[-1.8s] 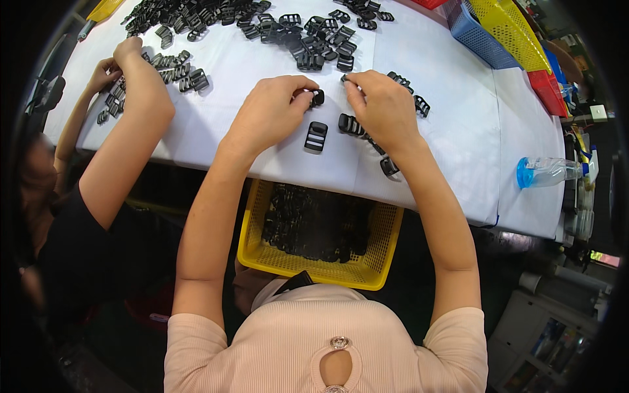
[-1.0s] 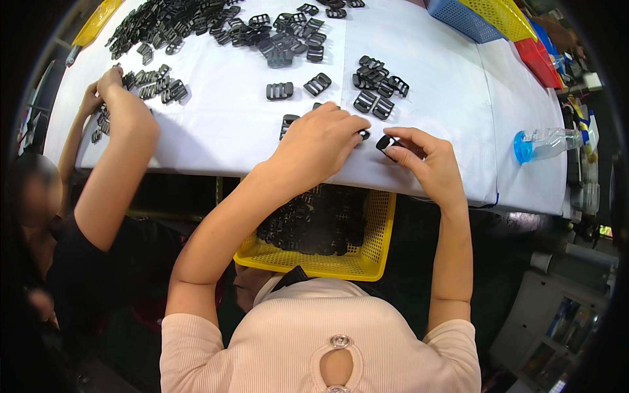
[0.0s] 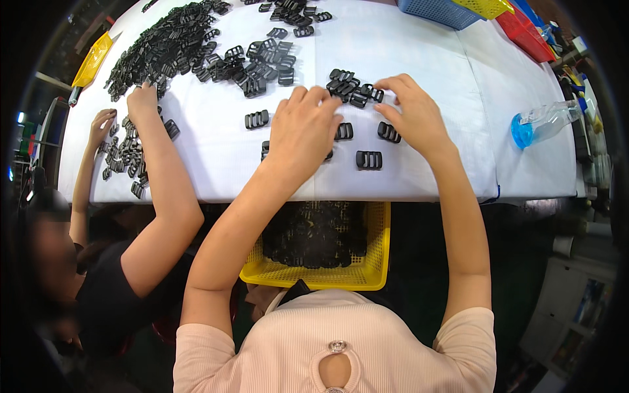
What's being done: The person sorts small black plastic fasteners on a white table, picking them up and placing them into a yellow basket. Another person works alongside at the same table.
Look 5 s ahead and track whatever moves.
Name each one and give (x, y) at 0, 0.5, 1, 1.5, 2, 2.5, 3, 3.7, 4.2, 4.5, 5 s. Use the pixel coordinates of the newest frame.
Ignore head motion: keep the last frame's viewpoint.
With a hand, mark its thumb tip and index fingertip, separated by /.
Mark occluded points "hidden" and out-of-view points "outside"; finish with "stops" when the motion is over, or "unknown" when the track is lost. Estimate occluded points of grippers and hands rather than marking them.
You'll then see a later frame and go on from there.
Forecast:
black plastic buckle: hidden hidden hidden hidden hidden (286, 102) (286, 102) (286, 102) (339, 128) (346, 135) (345, 157)
black plastic buckle: hidden hidden hidden hidden hidden hidden hidden hidden (322, 111) (311, 161) (312, 161)
left hand: (335, 120)/(341, 100) (343, 96)/(351, 86) (306, 83)/(306, 76) (324, 114)/(326, 102) (289, 111)/(279, 88) (284, 167)/(294, 160) (255, 71)/(259, 66) (265, 85)/(270, 78) (320, 124)/(325, 110) (308, 157)/(313, 145) (320, 133)/(322, 121)
right hand: (379, 104)/(380, 93) (395, 102)/(394, 101) (349, 84)/(350, 72) (377, 90)/(379, 74) (309, 112)/(306, 85) (341, 188)/(331, 188) (279, 4)/outside (316, 86)/(309, 75) (343, 140)/(342, 118) (352, 129)/(348, 123) (332, 98)/(328, 88)

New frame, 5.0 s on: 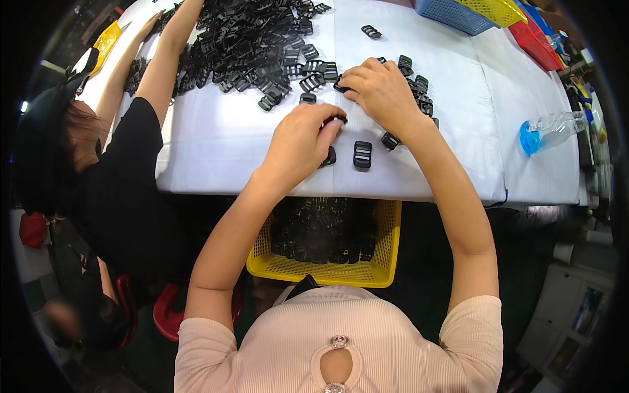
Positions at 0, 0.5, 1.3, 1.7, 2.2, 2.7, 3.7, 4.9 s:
black plastic buckle: (337, 119) (324, 135) hidden hidden hidden hidden hidden hidden
black plastic buckle: hidden hidden (382, 146) (355, 177) (355, 177) (355, 177) (355, 177) hidden
black plastic buckle: hidden hidden hidden (404, 135) (398, 153) (398, 153) (398, 153) hidden
black plastic buckle: hidden hidden hidden hidden (413, 112) (424, 154) (419, 162) hidden
left hand: (338, 129)/(340, 117) (314, 118)/(312, 105) (368, 144)/(374, 138) (392, 130)/(395, 115) (386, 116)/(396, 99) (385, 122)/(384, 111) (355, 102)/(355, 93) (385, 93)/(392, 75)
right hand: (349, 95)/(345, 85) (378, 86)/(368, 80) (397, 151)/(396, 138) (411, 144)/(410, 133) (408, 117)/(413, 106) (428, 143)/(429, 138) (404, 115)/(405, 104) (402, 88)/(405, 73)

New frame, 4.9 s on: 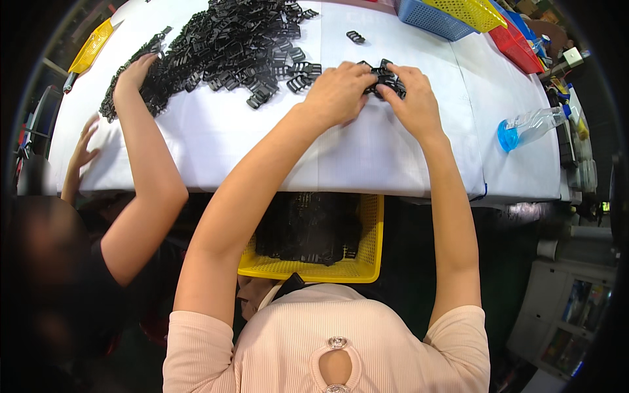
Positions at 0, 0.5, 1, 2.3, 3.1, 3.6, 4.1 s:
black plastic buckle: hidden hidden hidden hidden (399, 85) (382, 74) (372, 83)
left hand: (365, 94)/(372, 77) (334, 110)/(346, 99) (323, 110)/(323, 100) (334, 84)/(337, 74) (375, 82)/(379, 69) (349, 54)/(354, 48) (352, 51)/(354, 45)
right hand: (382, 90)/(385, 75) (406, 151)/(396, 136) (380, 146)/(381, 128) (387, 70)/(388, 57) (397, 105)/(403, 85) (393, 85)/(389, 73) (380, 73)/(379, 72)

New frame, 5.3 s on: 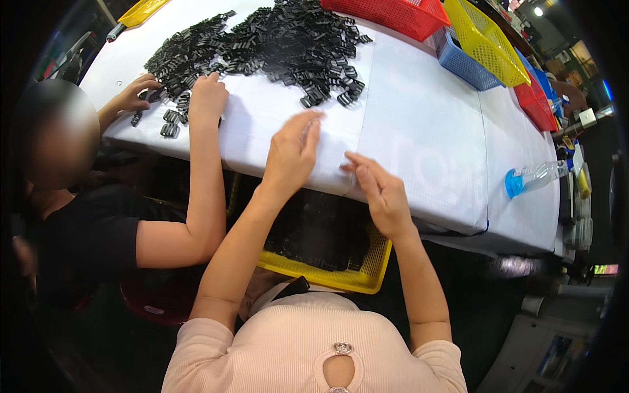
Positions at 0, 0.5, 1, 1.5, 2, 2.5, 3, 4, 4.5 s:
black plastic buckle: hidden hidden hidden (292, 118) (296, 120) (300, 128) (292, 128) stops
black plastic buckle: hidden hidden (391, 95) (391, 95) (391, 95) (391, 95) (391, 95) (384, 112) (372, 108)
left hand: (315, 124)/(319, 114) (342, 79)/(337, 69) (327, 115)/(331, 110) (334, 136)/(342, 124) (293, 134)/(296, 120) (296, 128)/(299, 116) (337, 142)/(339, 128) (322, 94)/(325, 89) (297, 97)/(303, 90)
right hand: (358, 171)/(350, 158) (357, 73)/(357, 64) (410, 136)/(414, 124) (339, 165)/(347, 142) (366, 159)/(364, 139) (349, 165)/(353, 144) (364, 127)/(360, 117) (390, 112)/(387, 105) (379, 93)/(376, 92)

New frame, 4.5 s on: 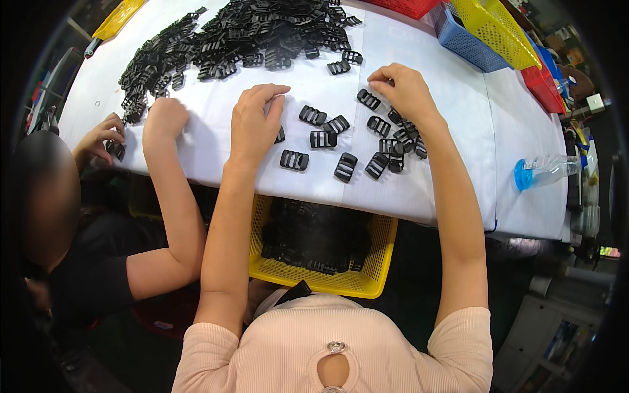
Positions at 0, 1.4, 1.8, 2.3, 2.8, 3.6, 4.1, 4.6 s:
black plastic buckle: hidden hidden hidden (393, 158) (409, 181) (380, 164) stops
black plastic buckle: hidden hidden hidden hidden hidden (404, 139) (384, 143) (378, 149)
black plastic buckle: hidden hidden (397, 113) (397, 113) (397, 113) (397, 113) (386, 107) hidden
left hand: (280, 97)/(286, 87) (306, 100)/(311, 92) (310, 112)/(322, 105) (380, 169)/(378, 150) (394, 178)/(405, 165) (367, 115)/(370, 104) (384, 101)/(387, 95) (405, 126)/(412, 116)
right hand: (375, 82)/(372, 80) (348, 102)/(347, 97) (333, 138)/(330, 123) (397, 165)/(397, 150) (417, 180)/(412, 177) (385, 165)/(387, 158) (395, 156)/(396, 149) (424, 130)/(423, 123)

